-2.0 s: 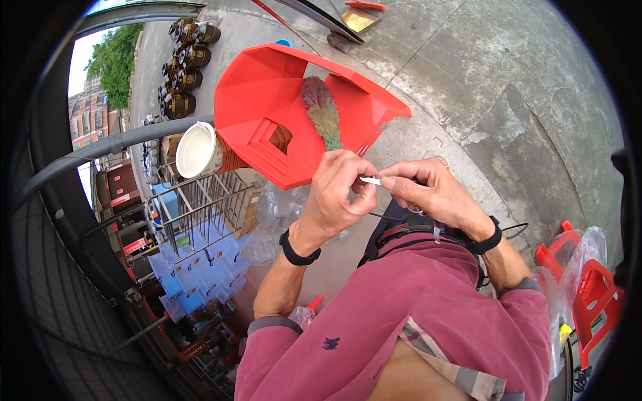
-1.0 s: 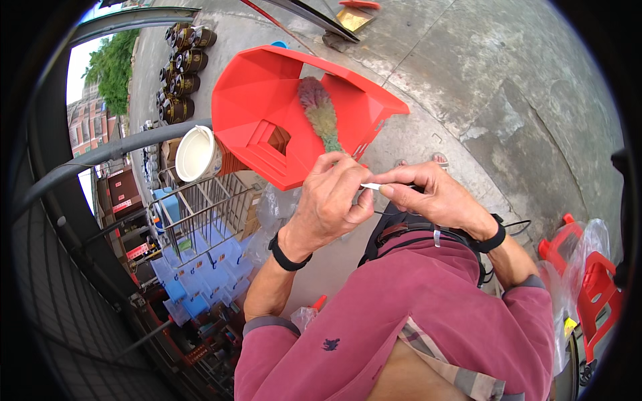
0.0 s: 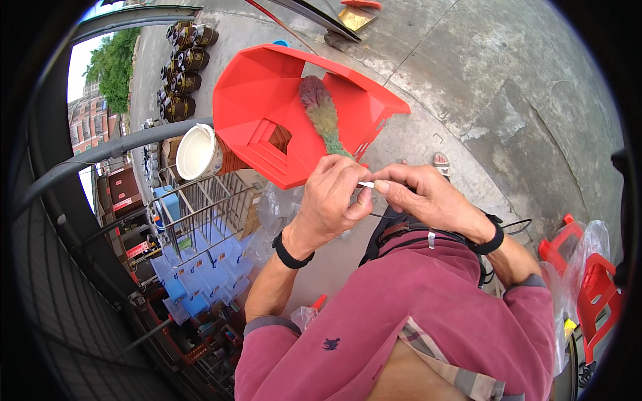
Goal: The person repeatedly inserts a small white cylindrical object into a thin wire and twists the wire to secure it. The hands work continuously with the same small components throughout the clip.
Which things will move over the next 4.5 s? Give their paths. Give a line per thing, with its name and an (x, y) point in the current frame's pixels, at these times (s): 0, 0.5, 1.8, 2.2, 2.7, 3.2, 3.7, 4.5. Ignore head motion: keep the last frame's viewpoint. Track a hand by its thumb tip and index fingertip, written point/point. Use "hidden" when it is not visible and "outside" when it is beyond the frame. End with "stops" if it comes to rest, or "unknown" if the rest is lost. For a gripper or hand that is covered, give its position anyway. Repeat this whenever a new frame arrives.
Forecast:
small pocket knife on a key ring with keys: (371, 185) (371, 187) (366, 185) (367, 188) (364, 189) (365, 185) (365, 186) (386, 178)
left hand: (361, 187)/(367, 177) (358, 186)/(365, 177) (357, 186)/(362, 175) (356, 188)/(361, 177) (353, 189)/(357, 177) (355, 186)/(361, 173) (355, 188)/(360, 175) (363, 185)/(349, 147)
right hand: (383, 186)/(373, 189) (382, 186)/(370, 189) (375, 190)/(366, 180) (378, 194)/(367, 187) (375, 194)/(359, 186) (377, 190)/(365, 180) (378, 191)/(366, 188) (365, 176)/(371, 185)

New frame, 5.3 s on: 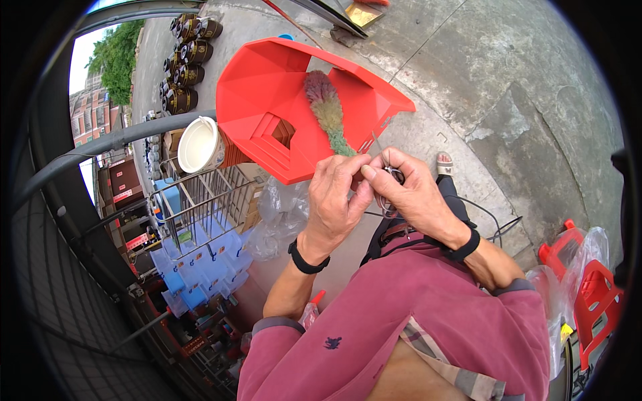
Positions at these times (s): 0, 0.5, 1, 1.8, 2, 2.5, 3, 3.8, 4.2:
small pocket knife on a key ring with keys: (391, 176) (396, 171) (394, 170) (397, 170) (396, 170) (393, 182) (393, 183) (393, 172) (379, 157)
left hand: (369, 179)/(361, 155) (370, 177)/(363, 162) (363, 168)/(362, 164) (366, 166)/(363, 162) (366, 165)/(364, 161) (363, 162)/(359, 165) (370, 168)/(363, 172) (365, 155)/(356, 159) (365, 159)/(362, 163)
right hand: (367, 171)/(371, 179) (374, 160)/(372, 173) (369, 160)/(370, 171) (374, 154)/(370, 167) (378, 148)/(370, 168) (382, 155)/(363, 153) (384, 159)/(375, 171) (392, 155)/(381, 166) (386, 163)/(374, 146)

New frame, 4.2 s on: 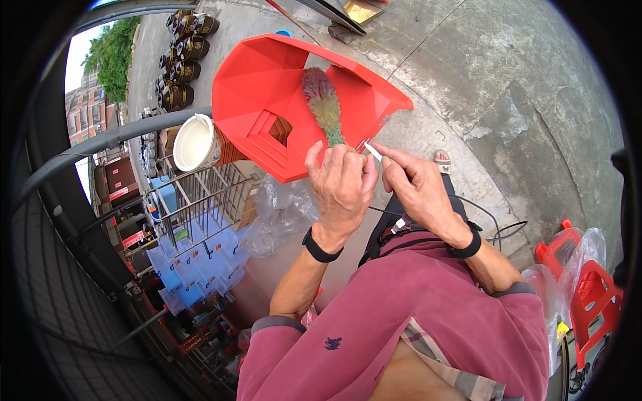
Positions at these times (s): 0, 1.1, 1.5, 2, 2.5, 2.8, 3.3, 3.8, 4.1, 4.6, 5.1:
small pocket knife on a key ring with keys: (379, 158) (374, 153) (375, 155) (378, 161) (384, 150) (379, 165) (382, 160) (402, 161) (405, 166) (398, 187) (398, 187)
left hand: (365, 160)/(362, 164) (373, 162)/(368, 168) (372, 164)/(367, 169) (368, 163)/(364, 170) (370, 168)/(363, 176) (368, 166)/(364, 173) (369, 168)/(364, 175) (375, 174)/(367, 180) (374, 170)/(362, 172) (376, 170)/(365, 172) (376, 172)/(368, 169)
right hand: (387, 165)/(375, 146) (387, 169)/(375, 145) (388, 166)/(375, 144) (388, 175)/(377, 150) (395, 161)/(382, 140) (390, 180)/(378, 156) (396, 171)/(380, 147) (395, 148)/(386, 139) (389, 155)/(383, 160) (382, 152)/(382, 166) (380, 149)/(380, 168)

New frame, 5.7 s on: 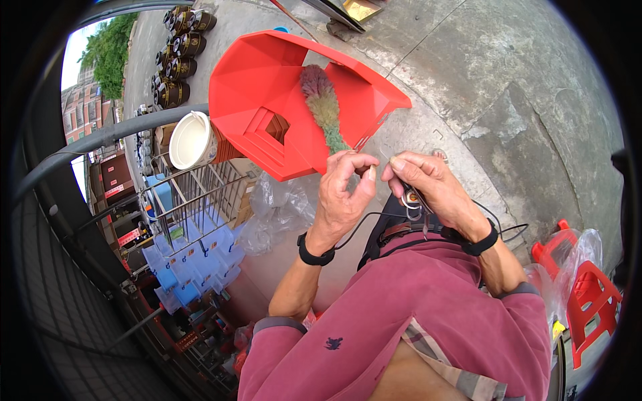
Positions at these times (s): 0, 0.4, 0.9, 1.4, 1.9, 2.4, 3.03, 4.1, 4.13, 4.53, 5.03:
small pocket knife on a key ring with keys: (410, 194) (408, 190) (381, 181) (376, 189) (383, 183) (376, 187) (380, 183) (384, 184) (384, 185) (379, 199) (414, 193)
left hand: (373, 175)/(373, 163) (373, 179)/(372, 168) (375, 185)/(376, 175) (375, 191)/(378, 177) (375, 191)/(378, 177) (372, 193)/(376, 179) (375, 187)/(379, 177) (373, 189)/(377, 178) (374, 188)/(378, 178) (375, 189)/(379, 178) (374, 181)/(375, 169)
right hand: (396, 159)/(384, 181) (396, 166)/(396, 189) (390, 180)/(403, 197) (386, 187)/(402, 204) (392, 182)/(401, 199) (386, 194)/(399, 208) (389, 183)/(400, 198) (393, 186)/(407, 203) (393, 186)/(407, 204) (388, 201)/(404, 216) (405, 173)/(399, 191)

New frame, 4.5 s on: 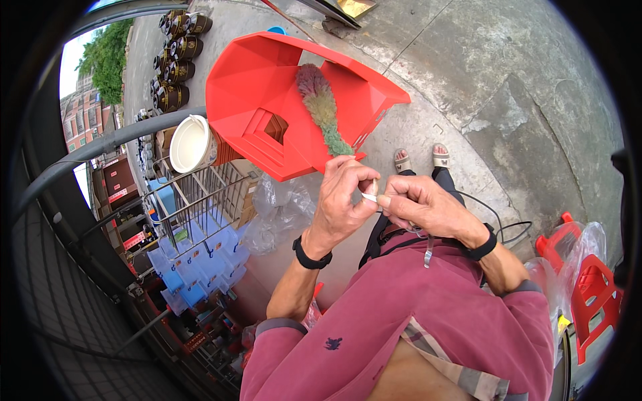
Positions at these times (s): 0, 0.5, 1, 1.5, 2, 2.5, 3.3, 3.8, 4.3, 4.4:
small pocket knife on a key ring with keys: (373, 198) (409, 191) (377, 183) (377, 190) (378, 200) (379, 198) (403, 215) (402, 215) (373, 195) (369, 197)
left hand: (370, 188)/(373, 177) (368, 180)/(368, 169) (366, 184)/(367, 173) (365, 194)/(368, 185) (371, 208)/(372, 195) (374, 204)/(374, 193) (374, 204)/(375, 192) (367, 199)/(370, 190) stops
right hand: (382, 200)/(399, 215) (398, 171)/(394, 190) (387, 184)/(374, 181) (385, 193)/(373, 199) (381, 204)/(386, 223) (385, 199)/(380, 220) (383, 196)/(375, 216) (382, 193)/(374, 211) (379, 201)/(378, 214) (375, 204)/(376, 209)

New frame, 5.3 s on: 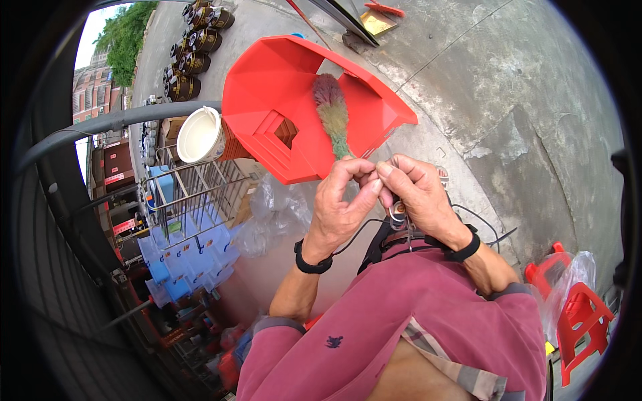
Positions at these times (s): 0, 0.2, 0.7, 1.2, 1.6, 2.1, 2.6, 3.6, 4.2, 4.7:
small pocket knife on a key ring with keys: (398, 207) (397, 204) (396, 196) (399, 189) (394, 183) (398, 183) (367, 195) (332, 215) (364, 195) (380, 199)
left hand: (379, 185)/(370, 169) (376, 182)/(368, 167) (373, 171)/(364, 161) (376, 165)/(370, 158) (376, 159)/(372, 153) (379, 166)/(375, 161) (344, 189)/(338, 187) (310, 217)/(301, 213) (340, 200)/(328, 198) (359, 221)/(352, 220)
right hand: (383, 166)/(380, 187) (382, 163)/(378, 184) (377, 149)/(377, 175) (380, 148)/(380, 167) (382, 150)/(382, 159) (384, 149)/(383, 163) (348, 172)/(354, 186) (308, 201)/(318, 212) (344, 194)/(348, 192) (358, 209)/(370, 207)

